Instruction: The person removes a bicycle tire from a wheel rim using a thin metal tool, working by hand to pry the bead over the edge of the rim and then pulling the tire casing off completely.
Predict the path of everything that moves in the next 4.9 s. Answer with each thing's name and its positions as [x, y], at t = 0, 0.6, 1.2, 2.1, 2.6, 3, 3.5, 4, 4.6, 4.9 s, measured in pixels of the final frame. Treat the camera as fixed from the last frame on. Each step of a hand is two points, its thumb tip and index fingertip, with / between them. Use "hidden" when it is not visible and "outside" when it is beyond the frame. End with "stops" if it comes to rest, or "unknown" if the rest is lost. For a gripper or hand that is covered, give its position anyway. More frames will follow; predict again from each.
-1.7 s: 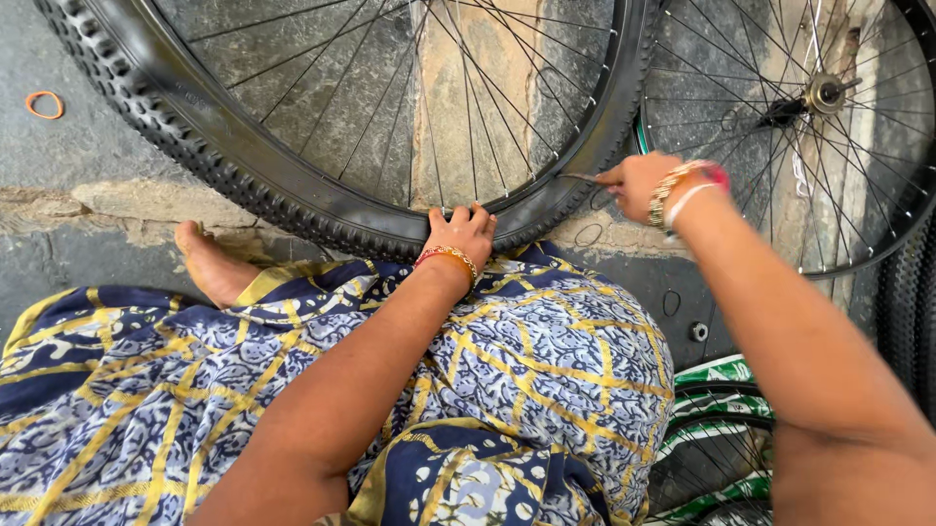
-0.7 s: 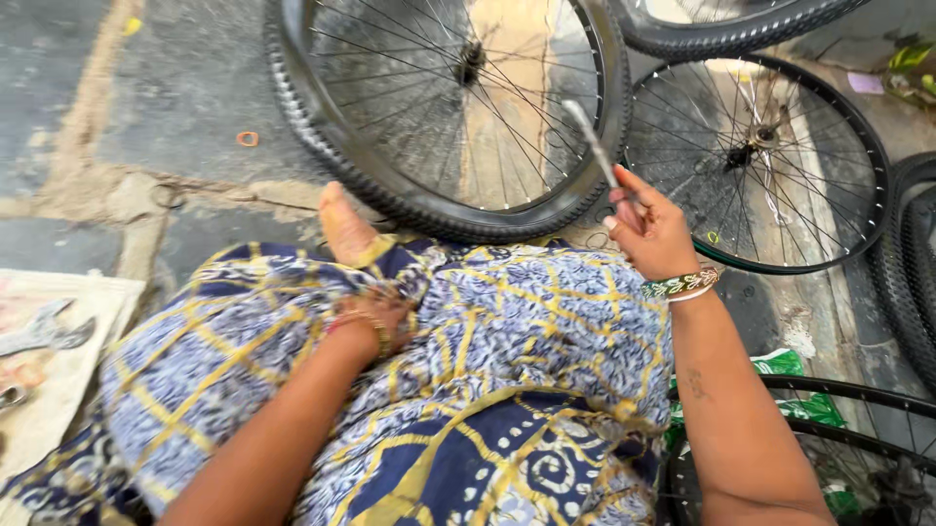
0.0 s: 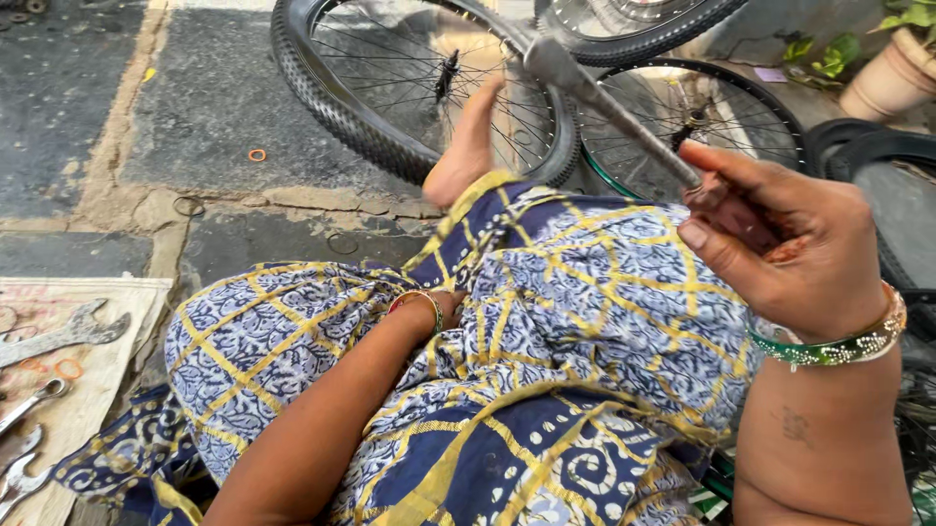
bicycle wheel with knobby black tire: [436, 80] [436, 80] [457, 39] [430, 17] outside outside outside outside outside outside
metal tire lever with reddish handle: [651, 146] [621, 182] hidden hidden [376, 145] [346, 181] [361, 181] [393, 119] [368, 124] [361, 112]
left hand: [457, 316]/[463, 295] [450, 329]/[461, 311] [373, 193]/[342, 193] [352, 185]/[323, 192] [311, 149]/[295, 162] [323, 144]/[301, 153] [314, 163]/[294, 165] stops
right hand: [689, 228]/[695, 149] [649, 245]/[649, 189] [482, 298]/[470, 287] [474, 308]/[461, 307] [369, 165]/[364, 160] [350, 197]/[358, 204] [350, 194]/[347, 189] [394, 153]/[403, 142] [374, 126]/[376, 123] [369, 114]/[368, 109]

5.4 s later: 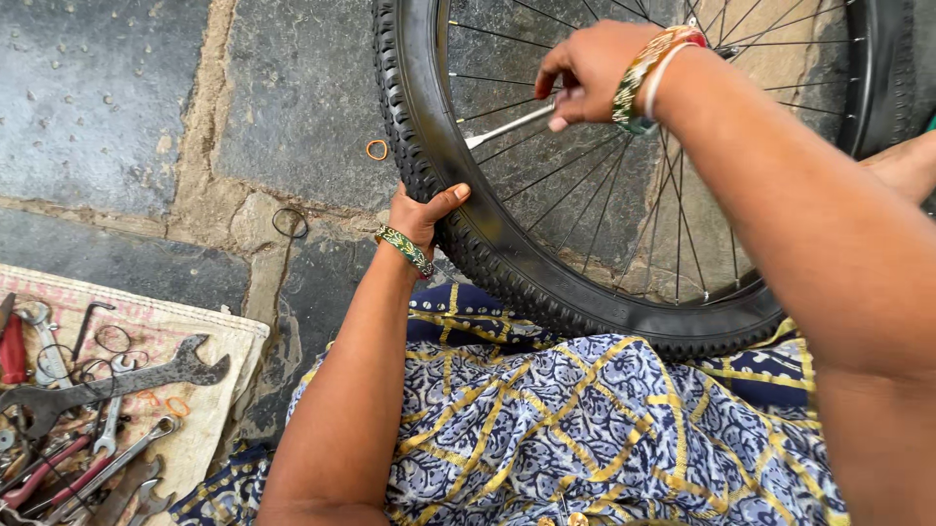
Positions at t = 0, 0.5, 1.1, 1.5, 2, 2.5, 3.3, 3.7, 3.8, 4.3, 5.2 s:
bicycle wheel with knobby black tire: [643, 146] [632, 163] [661, 72] [667, 63] [693, 80] [690, 85] [652, 100] [651, 86] [621, 92] [644, 106] [640, 102]
metal tire lever with reddish handle: [538, 113] [547, 95] [586, 137] [590, 125] [562, 92] [542, 104] [531, 238] [598, 157] [593, 152] [496, 218] [549, 479]
left hand: [465, 191]/[443, 165] [461, 193]/[438, 169] [449, 157]/[413, 141] [450, 134]/[393, 107] [437, 145]/[402, 116] [445, 141]/[408, 109] [434, 145]/[402, 114] [436, 141]/[404, 112] [438, 141]/[406, 109] [437, 142]/[402, 108] [455, 174]/[441, 161]
right hand: [553, 130]/[542, 99] [585, 53]/[586, 40] [610, 113]/[626, 104] [638, 95]/[648, 86] [610, 40]/[617, 36] [563, 53]/[569, 49] [574, 308]/[561, 302] [655, 121]/[656, 114] [645, 103]/[645, 101] [500, 224]/[515, 234] [537, 473]/[540, 447]

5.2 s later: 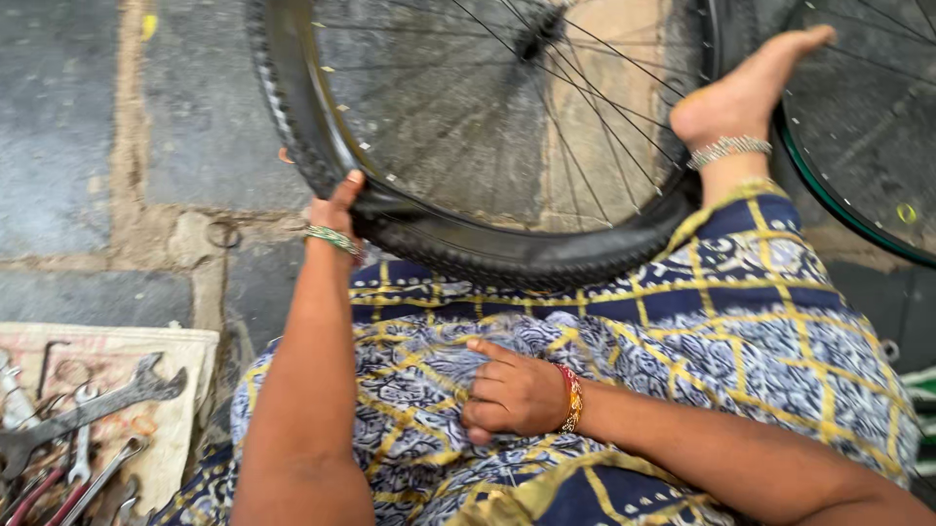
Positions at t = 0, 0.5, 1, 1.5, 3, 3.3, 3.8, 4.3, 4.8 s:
bicycle wheel with knobby black tire: [512, 73] [514, 70] [512, 68] [511, 73] [506, 70] [480, 73] [502, 123] [514, 85] [512, 75]
metal tire lever with reddish handle: [480, 430] [478, 203] [460, 205] [452, 209] [491, 124] [473, 127] [439, 118] [377, 222] [449, 316]
left hand: [357, 173]/[347, 165] [353, 163]/[345, 157] [345, 162]/[338, 156] [363, 179]/[348, 181] [372, 184]/[360, 181] [372, 184]/[363, 182] [370, 182]/[365, 182] [368, 189]/[358, 182] [368, 189]/[356, 178]
right hand: [467, 426]/[469, 403] [492, 215]/[470, 192] [480, 223]/[486, 212] [470, 232]/[464, 221] [534, 53]/[548, 48] [519, 43]/[521, 53] [439, 56]/[444, 53] [376, 250]/[391, 254] [481, 370]/[460, 364]

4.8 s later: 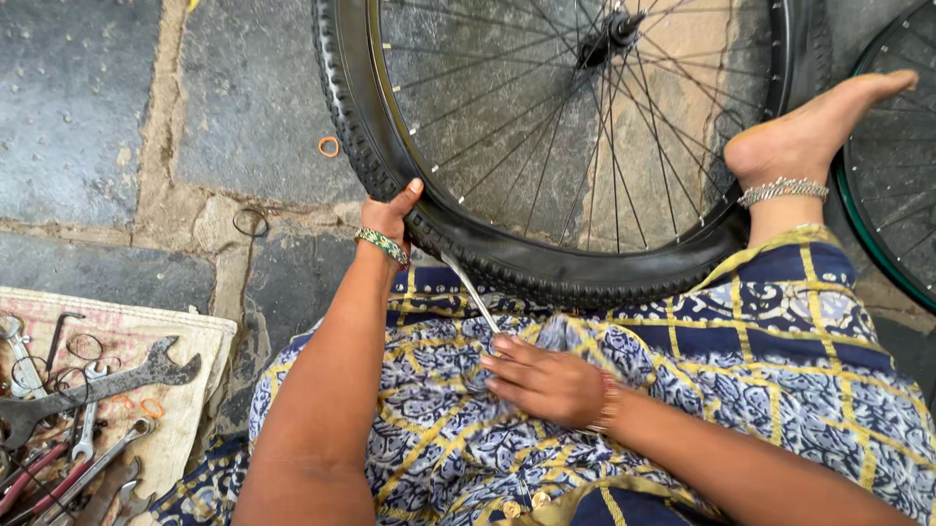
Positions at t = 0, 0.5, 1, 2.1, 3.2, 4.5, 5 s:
bicycle wheel with knobby black tire: [578, 88] [571, 99] [576, 152] [561, 181] [574, 71] [574, 86] [581, 86]
metal tire lever with reddish handle: [490, 321] [582, 162] [553, 139] [514, 167] [536, 377] [598, 260] [541, 219]
left hand: [417, 182]/[404, 170] [412, 175]/[398, 160] [414, 172]/[401, 158] [413, 172]/[403, 157] [450, 201]/[426, 185] [436, 189]/[413, 173] [431, 184]/[409, 175]
right hand: [515, 380]/[496, 371] [627, 131]/[643, 113] [580, 81]/[585, 75] [511, 139]/[510, 134] [551, 374]/[543, 360] [521, 224]/[511, 217] [544, 236]/[527, 229]

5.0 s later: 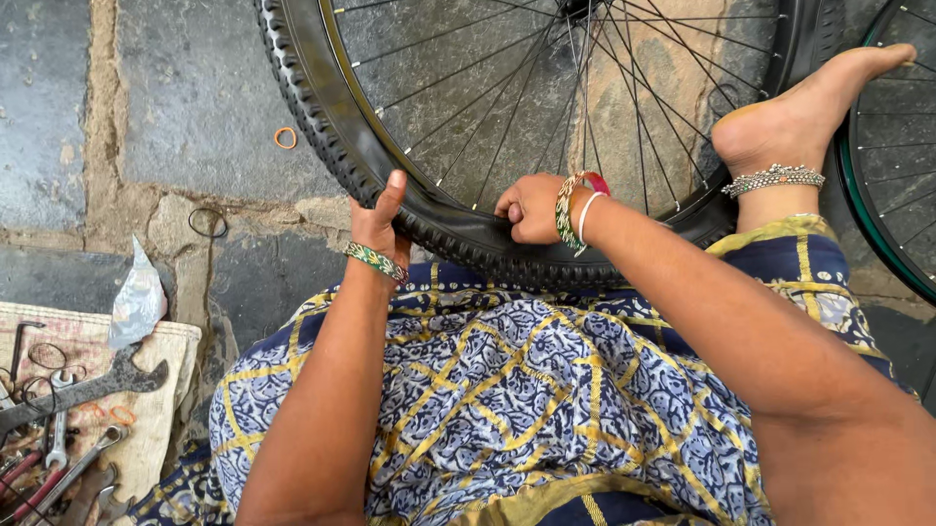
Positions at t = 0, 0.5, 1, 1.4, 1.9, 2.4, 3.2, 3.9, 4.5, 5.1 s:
bicycle wheel with knobby black tire: [553, 73] [538, 74] [538, 77] [530, 92] [547, 138] [545, 91] [539, 78] [538, 77] [535, 82] [513, 88]
metal tire lever with reddish handle: [516, 213] [570, 273] [551, 147] [548, 149] [513, 139] [510, 206] [507, 283] [567, 271] [600, 156] [537, 122]
left hand: [399, 183]/[375, 172] [408, 200]/[388, 186] [406, 199]/[392, 185] [406, 196]/[395, 183] [406, 192]/[394, 182] [400, 188]/[388, 179] [447, 219]/[409, 198] [442, 224]/[406, 193] [424, 212]/[397, 183] [379, 182]/[351, 150]
right hand: [520, 232]/[502, 224] [538, 211]/[525, 207] [622, 52]/[603, 64] [633, 22]/[592, 61] [508, 58]/[517, 74] [508, 177]/[508, 173] [517, 346]/[502, 336] [586, 303]/[578, 285] [637, 136]/[639, 106] [570, 75]/[570, 59]

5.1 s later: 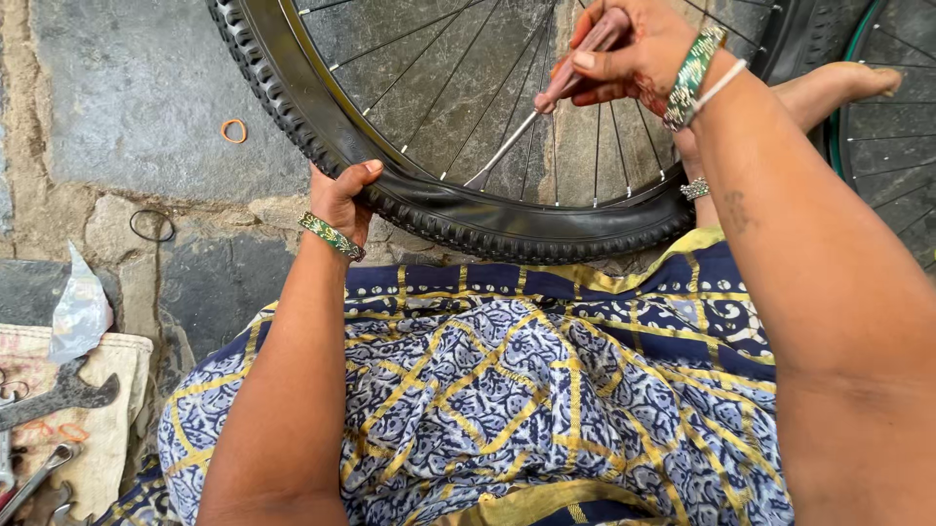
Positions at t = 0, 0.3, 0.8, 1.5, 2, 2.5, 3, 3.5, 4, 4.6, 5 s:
bicycle wheel with knobby black tire: [512, 70] [500, 67] [481, 62] [517, 53] [507, 54] [506, 48] [510, 42] [510, 38] [505, 42] [489, 52] [482, 62]
metal tire lever with reddish handle: [541, 107] [519, 100] [498, 113] [478, 280] [508, 258] [512, 262] [519, 264] [540, 242] [646, 142] [563, 78] [546, 111]
left hand: [372, 166]/[339, 132] [373, 165]/[340, 134] [367, 157]/[336, 128] [397, 152]/[352, 162] [439, 200]/[409, 174] [439, 194]/[413, 171] [446, 192]/[410, 165] [449, 192]/[413, 166] [447, 194]/[410, 166] [432, 183]/[406, 161] [433, 183]/[407, 161]
right hand: [577, 58]/[577, 41] [526, 50]/[534, 45] [491, 78]/[503, 61] [473, 342]/[473, 333] [523, 326]/[515, 327] [522, 329]/[525, 332] [536, 321]/[530, 316] [568, 304]/[570, 258] [696, 115]/[694, 100] [548, 25]/[548, 31] [549, 92]/[547, 79]

